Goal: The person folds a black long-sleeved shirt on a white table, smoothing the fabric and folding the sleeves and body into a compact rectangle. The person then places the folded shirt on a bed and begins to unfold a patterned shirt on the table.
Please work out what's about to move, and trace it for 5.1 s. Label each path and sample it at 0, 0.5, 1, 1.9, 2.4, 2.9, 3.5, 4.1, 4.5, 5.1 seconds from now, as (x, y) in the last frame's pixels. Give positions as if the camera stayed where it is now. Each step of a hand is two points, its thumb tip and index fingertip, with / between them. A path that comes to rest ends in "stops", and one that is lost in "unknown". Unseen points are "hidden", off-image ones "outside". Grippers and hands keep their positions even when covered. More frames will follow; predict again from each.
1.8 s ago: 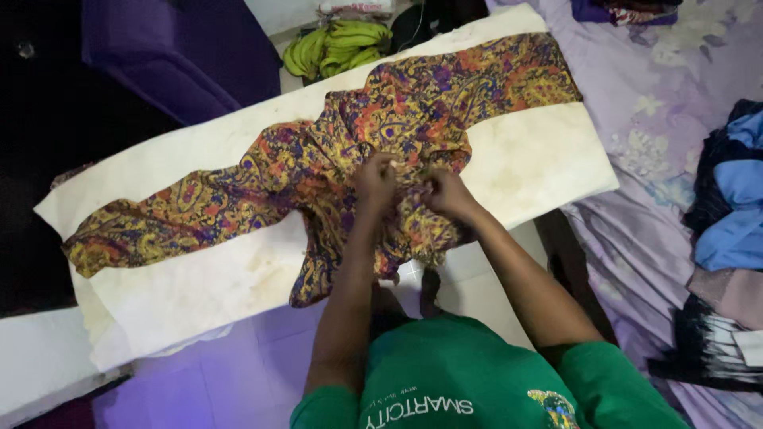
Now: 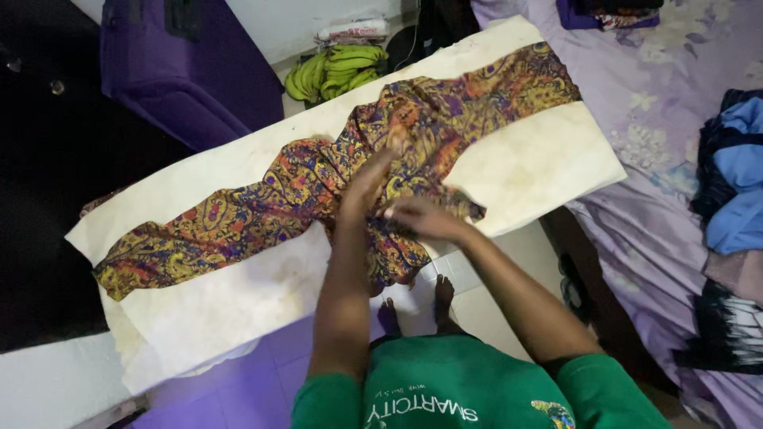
paisley patterned long-sleeved shirt: (364, 179) (376, 157) (388, 169) (380, 179) (399, 176) (388, 169) (398, 167) (396, 160) (388, 160) (387, 164)
left hand: (397, 160)/(399, 157) (399, 163)/(398, 164) (378, 123)/(375, 105) (404, 156)/(397, 139) (369, 116)/(363, 121) (431, 150)/(420, 129) (471, 138)/(465, 115) (452, 102)/(457, 80) (455, 105)/(453, 80) (363, 106)/(350, 103)
right hand: (402, 218)/(397, 212) (467, 126)/(476, 125) (439, 121)/(441, 76) (464, 156)/(465, 117) (487, 96)/(500, 91) (436, 138)/(437, 115) (461, 164)/(470, 137) (482, 108)/(484, 89) (461, 123)/(465, 100) (407, 140)/(412, 114)

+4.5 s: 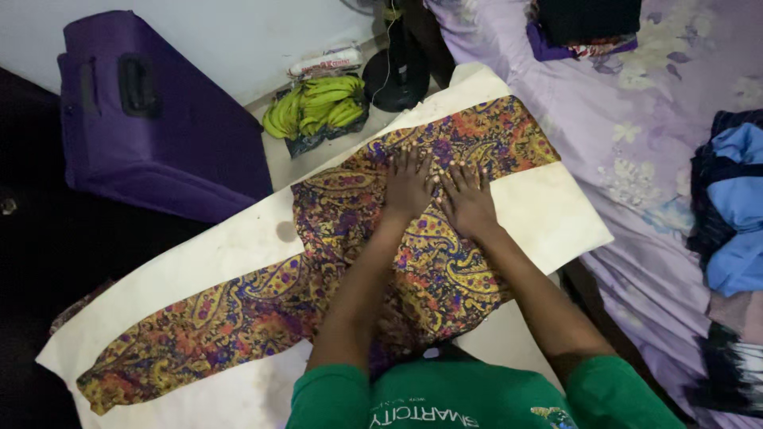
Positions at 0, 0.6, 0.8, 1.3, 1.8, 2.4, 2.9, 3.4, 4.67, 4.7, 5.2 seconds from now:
paisley patterned long-sleeved shirt: (370, 244) (369, 250) (378, 266) (386, 260) (376, 267) (378, 271) (371, 264) (389, 268) (350, 305) (353, 307) (371, 299)
left hand: (434, 177)/(429, 151) (337, 189)/(323, 186) (368, 192)/(366, 186) (354, 234)/(355, 228) (326, 230)/(314, 221) (341, 237)/(325, 223) (293, 232)/(287, 229) (264, 298)/(251, 283) (156, 383)/(126, 376) (167, 374)/(139, 362) (248, 320)/(235, 296)
right hand: (442, 199)/(444, 173) (386, 227)/(388, 198) (365, 212)/(373, 186) (405, 183)/(400, 179) (373, 211)/(379, 194) (385, 180)/(380, 158) (391, 234)/(398, 217) (292, 318)/(290, 285) (191, 369)/(183, 336) (194, 365)/(185, 333) (264, 348)/(257, 317)

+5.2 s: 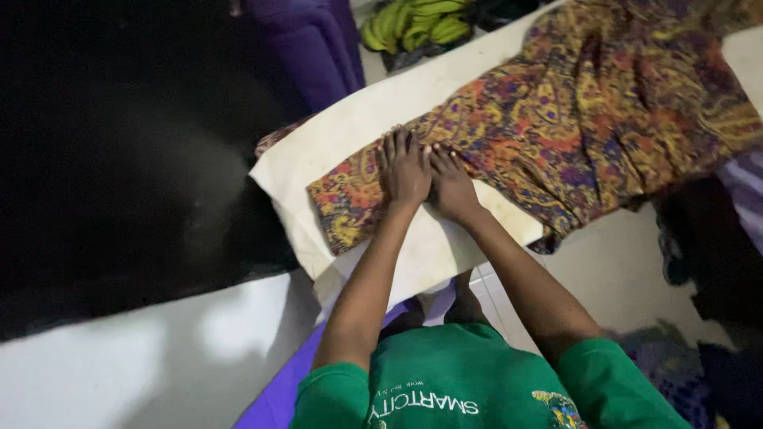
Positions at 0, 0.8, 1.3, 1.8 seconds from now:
paisley patterned long-sleeved shirt: (566, 125) (581, 110) stops
left hand: (424, 149)/(409, 129) (540, 151)/(518, 118) (548, 154)/(541, 124) (527, 181)/(530, 172)
right hand: (426, 188)/(426, 154) (607, 131)/(617, 129) (619, 91)/(644, 64) (563, 151)/(561, 155)

